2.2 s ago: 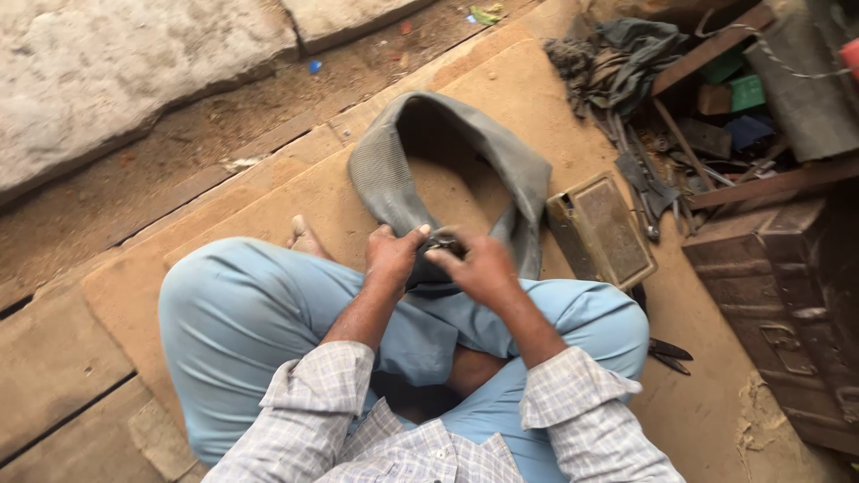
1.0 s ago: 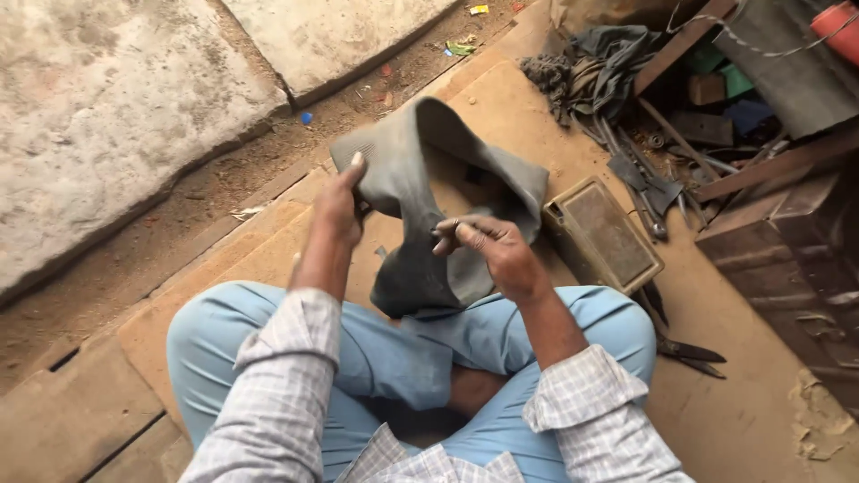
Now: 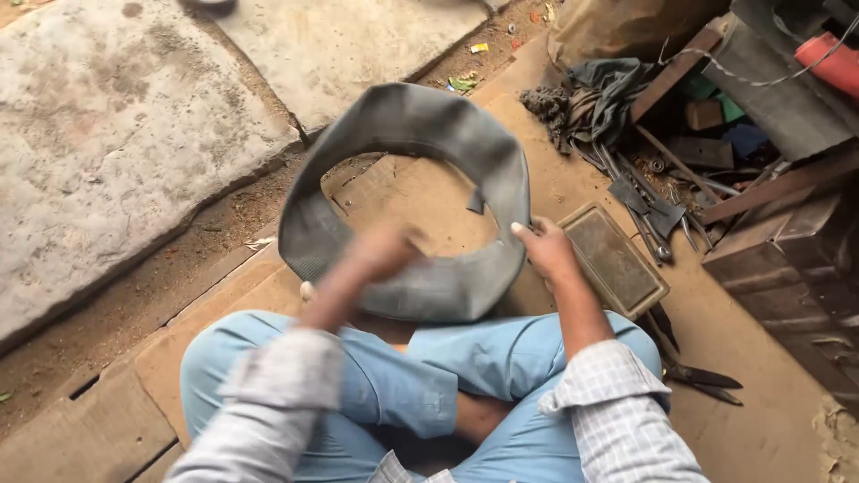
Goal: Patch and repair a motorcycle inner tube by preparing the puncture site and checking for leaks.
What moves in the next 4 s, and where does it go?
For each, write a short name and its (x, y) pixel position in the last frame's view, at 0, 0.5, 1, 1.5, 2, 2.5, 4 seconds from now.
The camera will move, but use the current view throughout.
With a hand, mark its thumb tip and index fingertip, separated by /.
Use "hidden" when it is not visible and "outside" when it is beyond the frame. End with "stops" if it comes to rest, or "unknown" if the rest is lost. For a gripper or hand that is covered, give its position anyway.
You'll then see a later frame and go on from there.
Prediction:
grey rubber inner tube: (429, 288) (406, 277) (398, 274) (412, 272) (413, 276) (407, 284) (427, 243)
left hand: (413, 260)/(417, 242) (315, 181)/(280, 165) (257, 140)/(267, 146) (277, 152)/(285, 156) (280, 168)/(282, 162) (284, 172)/(286, 155) (260, 135)/(269, 135)
right hand: (515, 225)/(524, 217) (528, 181)/(524, 185) (553, 184)/(552, 183) (563, 166)/(561, 163) (565, 170)/(562, 170) (542, 184)/(541, 183) (584, 140)/(583, 124)

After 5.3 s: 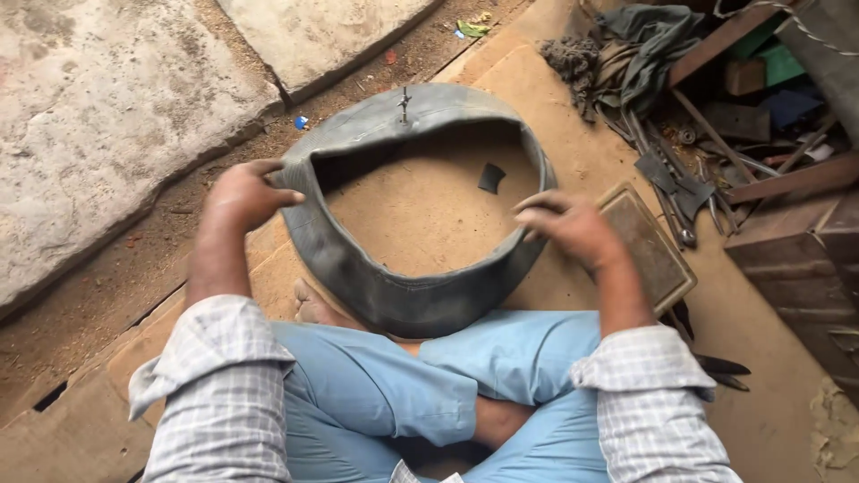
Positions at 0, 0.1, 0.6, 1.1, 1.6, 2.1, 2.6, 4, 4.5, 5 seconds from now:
grey rubber inner tube: (416, 302) (418, 304) (412, 262) (407, 259) (388, 257) (334, 234) (358, 222) (348, 170) (387, 131) (449, 28)
small cross-shaped metal valve tool: (404, 101) (404, 100) (402, 101) (400, 104) (397, 105) (407, 123) (434, 121) (449, 77) (502, 37) hidden
left hand: (306, 200)/(284, 163) (322, 207)/(300, 153) (349, 217)/(331, 201) (356, 200)/(349, 163) (314, 158)/(298, 157) (322, 163)/(315, 161) (340, 159)/(345, 148) (288, 153)/(299, 124) (322, 207)/(328, 179) (286, 97)/(298, 99)
right hand: (524, 219)/(521, 209) (479, 257)/(476, 233) (461, 243)/(490, 241) (466, 257)/(497, 247) (431, 243)/(442, 225) (354, 242)/(348, 239) (381, 290)/(376, 285) (454, 136)/(446, 136) (528, 79)/(507, 69) (708, 12)/outside

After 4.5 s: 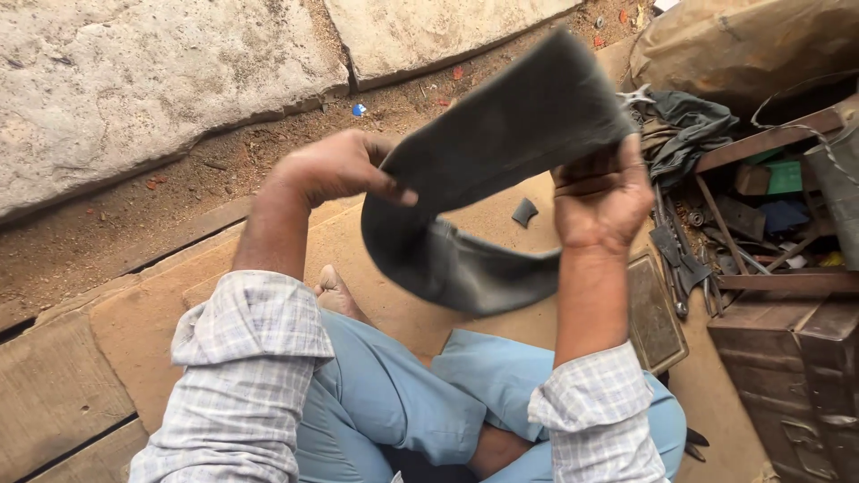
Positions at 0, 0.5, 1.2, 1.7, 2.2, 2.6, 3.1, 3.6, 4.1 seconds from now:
grey rubber inner tube: (490, 148) (612, 77) (690, 188) (682, 189) (568, 172) (470, 225) (443, 203) (416, 218) (640, 283)
small cross-shaped metal valve tool: (636, 97) hidden hidden hidden (730, 269) (532, 236) (503, 226) (485, 230) hidden
left hand: (407, 202)/(411, 176) (430, 92)/(432, 95) (518, 126)/(482, 115) (445, 97)/(423, 107) (358, 124)/(346, 131) (314, 186)/(272, 175) (458, 248)/(431, 255) (447, 216)/(441, 246) (693, 259)/(668, 237)
right hand: (638, 138)/(618, 124) (842, 132)/(817, 104) (841, 267)/(827, 253) (817, 309)/(820, 288) (672, 279)/(666, 265) (616, 279)/(607, 277) (525, 289)/(543, 257) (521, 306)/(523, 304) (480, 316)/(494, 289)

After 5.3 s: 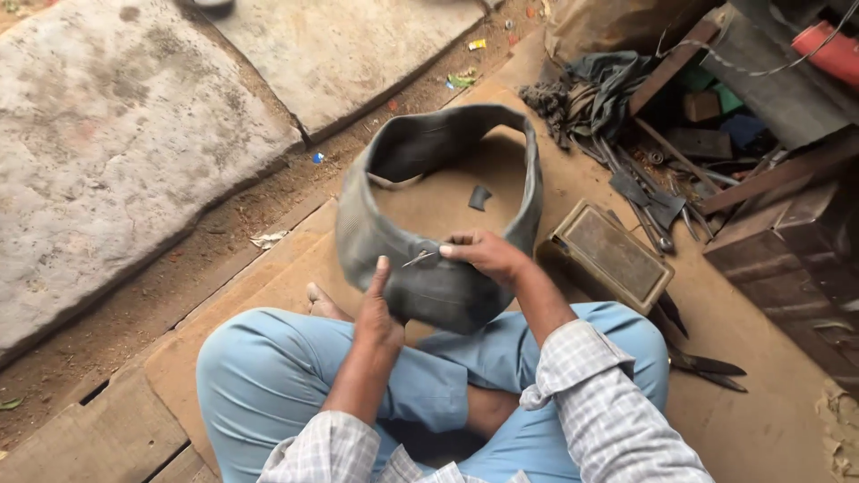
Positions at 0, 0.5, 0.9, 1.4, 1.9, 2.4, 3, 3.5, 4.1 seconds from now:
grey rubber inner tube: (389, 255) (381, 252) (393, 238) (392, 235) (388, 249) (386, 246) (379, 249) stops
small cross-shaped metal valve tool: (415, 260) (418, 271) (419, 291) (415, 286) (411, 278) (403, 283) (430, 286) stops
left hand: (385, 261)/(400, 259) (392, 269)/(390, 286) (406, 272)/(412, 275) (402, 260)/(411, 263) (391, 261)/(401, 263) (395, 258)/(401, 258) (405, 270)/(393, 278) (404, 267)/(397, 278) (397, 262)/(392, 275)
right hand: (444, 254)/(436, 255) (438, 275)/(439, 261) (442, 275)/(436, 281) (435, 265)/(430, 281) (439, 238)/(444, 250) (442, 285)/(460, 277) (431, 313)/(451, 308) (432, 327)/(447, 316) (445, 333)/(462, 311)

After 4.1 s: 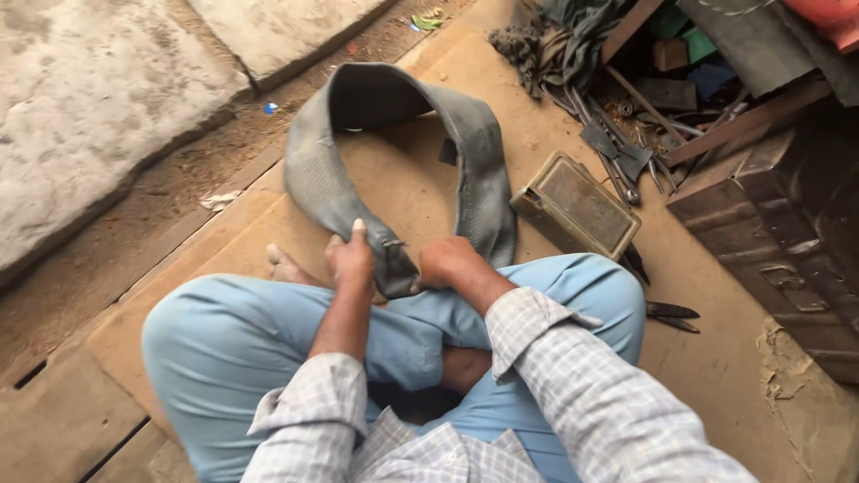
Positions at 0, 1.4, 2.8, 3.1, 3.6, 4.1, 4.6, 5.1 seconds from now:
small cross-shaped metal valve tool: (393, 243) (403, 248) (401, 250) (404, 245) (413, 236) (441, 254) (396, 254) (392, 263)
left hand: (360, 220)/(356, 235) (394, 233)/(378, 244) (389, 233)/(381, 247) (388, 231)/(382, 243) (387, 232)/(379, 243) (381, 231)/(375, 237) (382, 234)/(376, 245) (382, 237)/(375, 246)
right hand: (414, 292)/(431, 270) (408, 257)/(402, 244) (403, 248)/(417, 246) (408, 254)/(414, 243) (419, 240)/(422, 233) (437, 235)/(434, 234) (394, 261)/(397, 253) (390, 269)/(392, 262)

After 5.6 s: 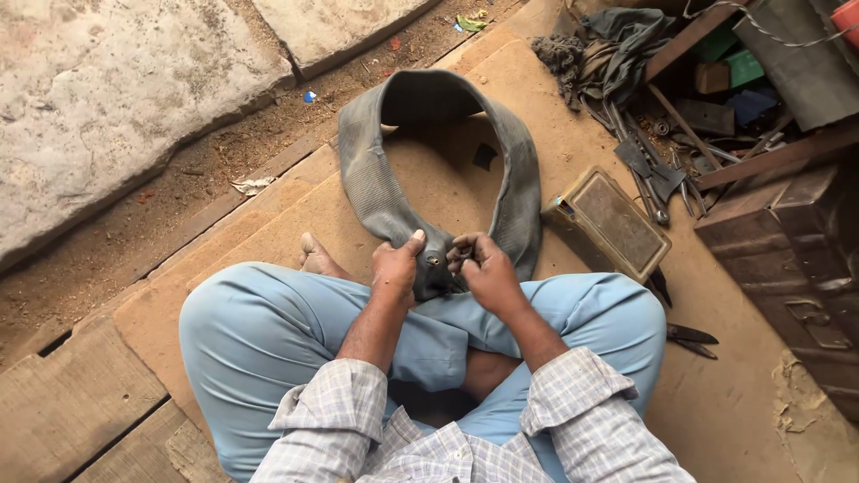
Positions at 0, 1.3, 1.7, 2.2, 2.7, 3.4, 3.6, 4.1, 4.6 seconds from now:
small cross-shaped metal valve tool: (456, 263) (439, 262) stops
right hand: (462, 261)/(454, 244) (450, 261)/(445, 249) (437, 274)/(439, 255) (439, 275)/(439, 257) (430, 270)/(448, 249) (442, 271)/(443, 258) (435, 273)/(438, 262) (442, 270)/(445, 263) (443, 266)/(441, 255)

